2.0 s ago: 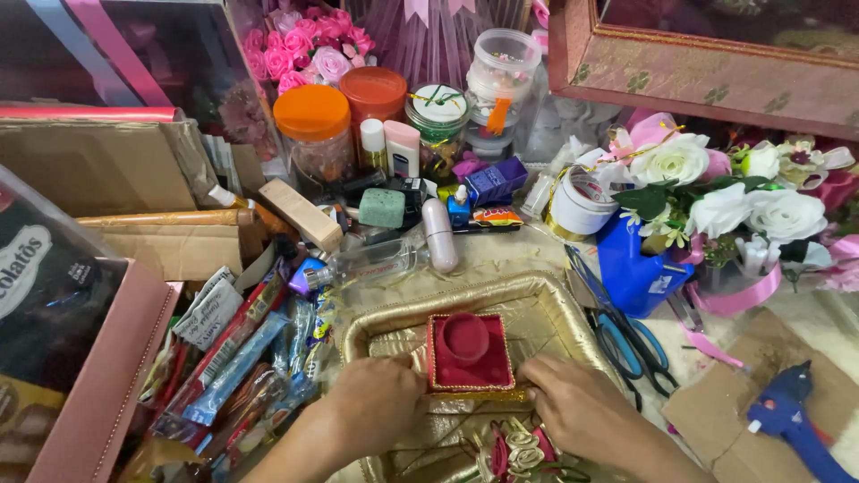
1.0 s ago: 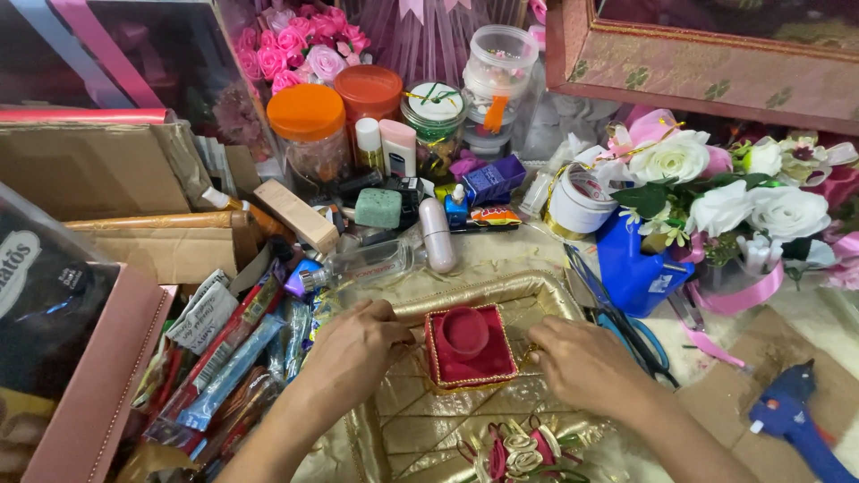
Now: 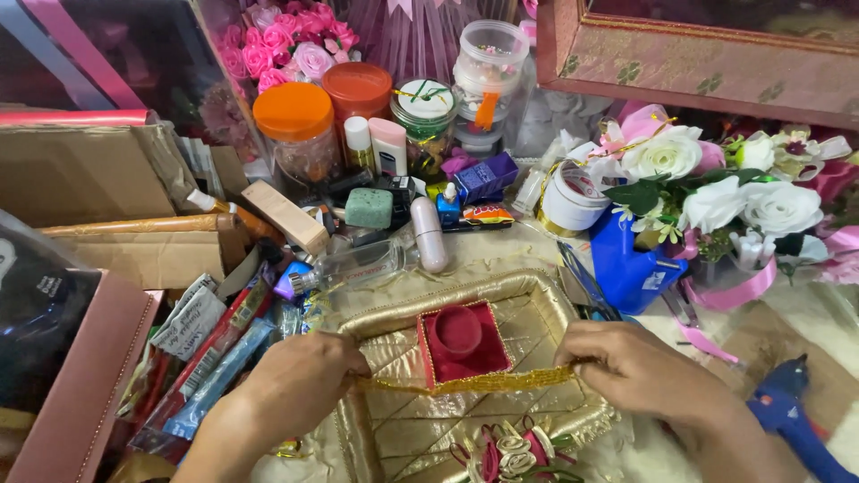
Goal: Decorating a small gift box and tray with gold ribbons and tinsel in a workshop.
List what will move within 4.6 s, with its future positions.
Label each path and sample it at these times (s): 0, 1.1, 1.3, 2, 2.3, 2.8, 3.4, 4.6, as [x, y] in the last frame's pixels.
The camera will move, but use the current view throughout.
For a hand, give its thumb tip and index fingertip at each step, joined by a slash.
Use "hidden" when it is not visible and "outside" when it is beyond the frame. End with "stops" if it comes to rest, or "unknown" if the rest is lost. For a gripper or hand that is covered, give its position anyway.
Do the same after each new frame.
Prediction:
gold glitter ribbon strip: [467, 384] [451, 334] [453, 339] [451, 363] [450, 369] [494, 422] [483, 392] [503, 416]
left hand: [343, 371]/[366, 380] [436, 338]/[428, 359] [440, 342]/[439, 355] [416, 375]/[413, 377] [407, 390]/[405, 383] [462, 441]/[501, 405] [483, 406]/[488, 407] [492, 422]/[490, 432]
right hand: [583, 365]/[558, 375] [469, 323]/[460, 324] [474, 333]/[477, 340] [516, 334]/[513, 341] [511, 334]/[517, 346] [547, 405]/[519, 405] [531, 360]/[492, 377] [516, 376]/[534, 396]

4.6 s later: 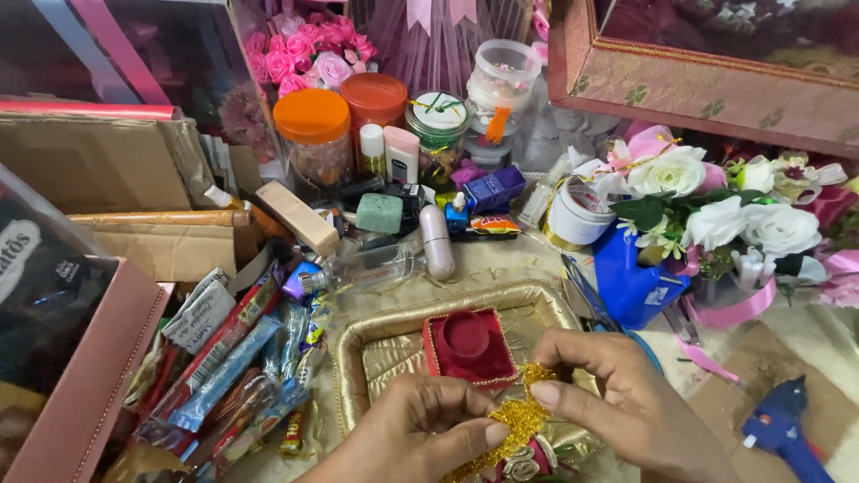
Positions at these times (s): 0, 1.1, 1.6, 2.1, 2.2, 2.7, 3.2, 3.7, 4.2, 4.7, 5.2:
gold glitter ribbon strip: [518, 421] [571, 340] [598, 352] [605, 355] [593, 354] [568, 349] [535, 388] [519, 443] [493, 440] [500, 421] [491, 412]
left hand: [506, 427]/[504, 438] [466, 396]/[475, 391] [476, 440]/[508, 425] [506, 482]/[511, 474] [500, 479]/[512, 469] [462, 455]/[461, 443] [419, 456]/[430, 449] [460, 461]/[476, 464] [437, 444]/[455, 438] [435, 430]/[438, 423] [424, 422]/[420, 341]
right hand: [533, 381]/[549, 402] [694, 287]/[690, 277] [727, 263]/[729, 266] [715, 245]/[716, 252] [703, 244]/[706, 249] [668, 251]/[671, 255] [620, 326]/[625, 335] [543, 409]/[521, 377] [505, 436]/[505, 441] [521, 421]/[520, 416] [519, 419]/[526, 363]

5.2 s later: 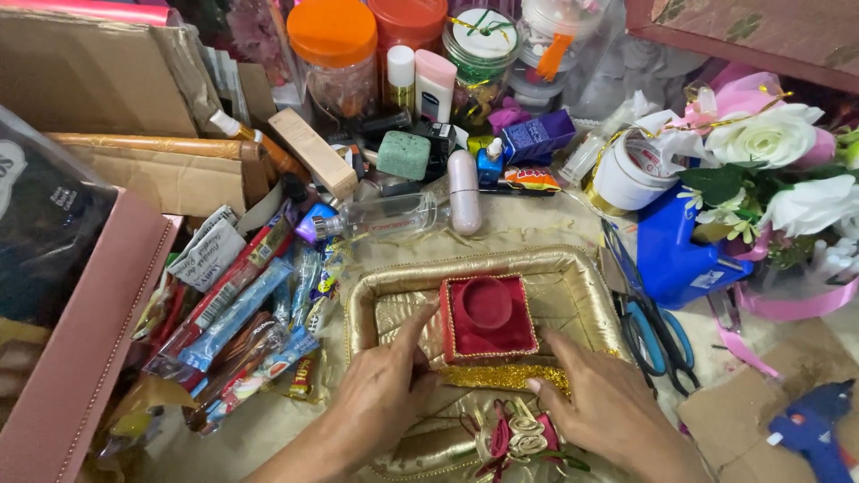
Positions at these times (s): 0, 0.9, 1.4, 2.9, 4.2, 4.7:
gold glitter ribbon strip: [499, 377] [479, 390] [470, 377] [473, 377] [491, 365] [507, 361]
small red velvet gift box: [487, 317] [471, 325] [466, 324] [467, 329] stops
left hand: [429, 380]/[432, 300] [410, 387]/[415, 350] [399, 361]/[405, 365] [417, 361]/[421, 341] [404, 335]/[416, 324] [401, 335]/[419, 324]
right hand: [528, 385]/[543, 329] [535, 398]/[534, 393] [527, 380]/[510, 358] [531, 351]/[512, 297] [526, 335]/[512, 331] [550, 337]/[511, 311]

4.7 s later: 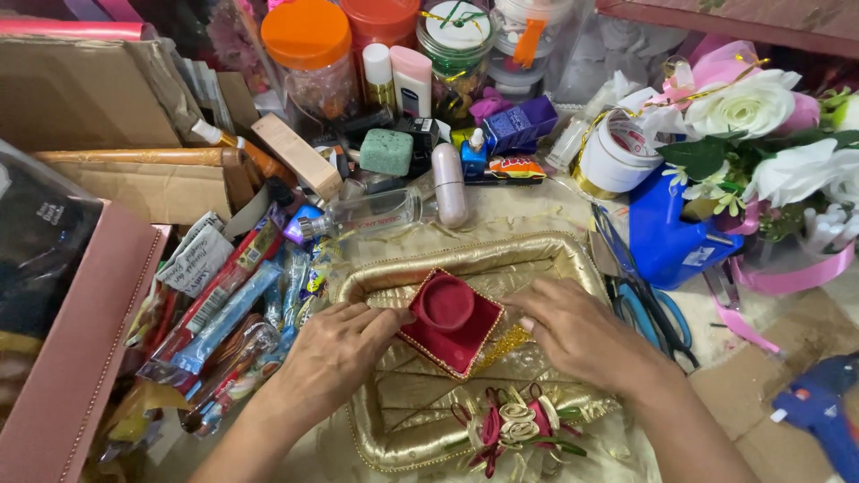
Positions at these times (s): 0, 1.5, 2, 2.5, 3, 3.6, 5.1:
gold glitter ribbon strip: [497, 350] [482, 348] [474, 335] [466, 321] [458, 306] [468, 322] hidden
small red velvet gift box: [451, 323] [436, 344] [437, 341] [437, 340] [456, 363] [462, 374] [460, 351]
left hand: [389, 330]/[404, 317] [359, 325]/[401, 305] [359, 328]/[398, 306] [362, 326]/[400, 302] [394, 345]/[421, 323] [393, 370]/[413, 360] [422, 336]/[418, 301]
right hand: [541, 324]/[501, 301] [519, 322]/[503, 334] [480, 308]/[468, 303] [471, 304]/[477, 292] [488, 319]/[468, 293] [505, 344]/[473, 322] [497, 309]/[478, 300]

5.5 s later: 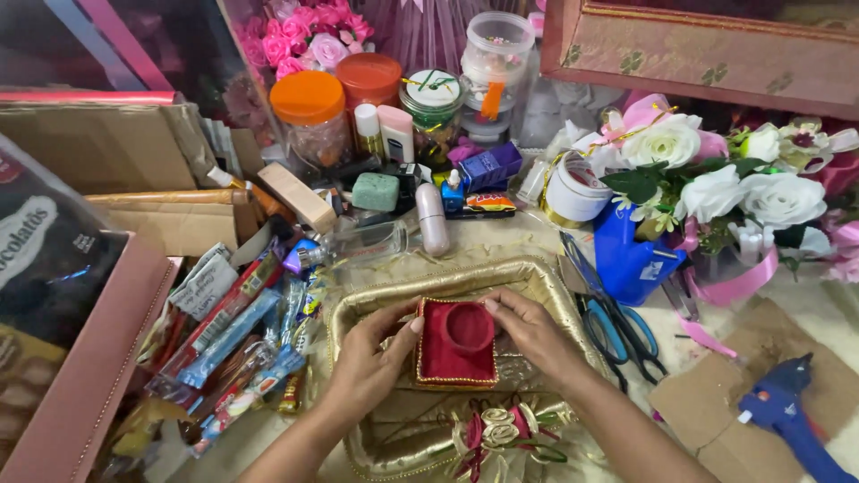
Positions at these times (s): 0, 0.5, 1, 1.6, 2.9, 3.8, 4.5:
green metallic twist-tie spool: [431, 95] [431, 95] [431, 95] [431, 95] [443, 87] [443, 92] [424, 55]
left hand: [418, 322]/[418, 300] [426, 306]/[433, 298] [416, 306]/[429, 309] [415, 309]/[437, 308] [444, 79]/[430, 58] [456, 86]/[431, 59] [424, 20]/[400, 28]
right hand: [489, 302]/[474, 314] [500, 294]/[484, 289] [490, 301]/[484, 293] [487, 305]/[480, 296] [488, 304]/[478, 314] stops

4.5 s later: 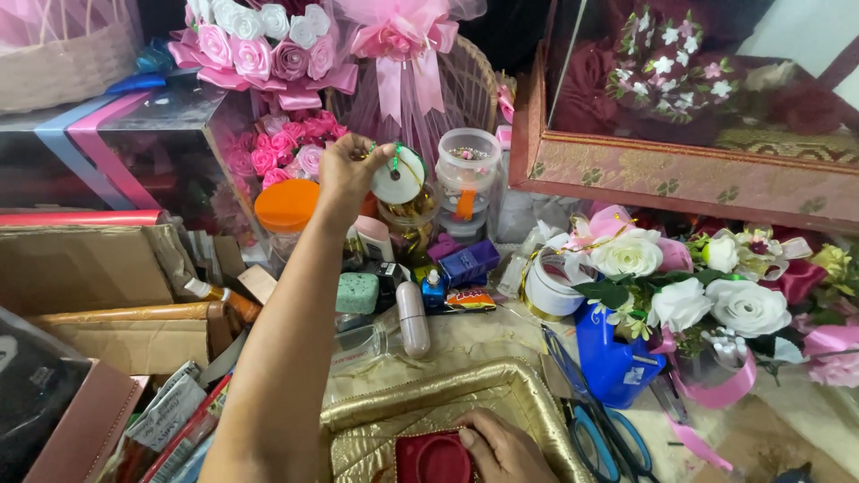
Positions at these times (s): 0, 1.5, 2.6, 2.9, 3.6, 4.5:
small red velvet gift box: [435, 459] [437, 431] stops
green metallic twist-tie spool: [397, 174] [356, 191] [386, 193] [381, 192] [377, 190] [367, 195]
gold twist-tie spool with tangled gold trim: [407, 211] [382, 226] [379, 231] [394, 217] [418, 191] [411, 193]
left hand: [396, 146]/[375, 153] [322, 170]/[325, 186] [348, 185]/[363, 186] [343, 185]/[361, 187] [337, 189]/[359, 187] [327, 192]/[355, 193]
right hand: [459, 424]/[452, 429] [397, 223]/[397, 217] [393, 200]/[405, 193] [407, 185]/[412, 188] [456, 172]/[459, 168] [460, 179]/[459, 171]

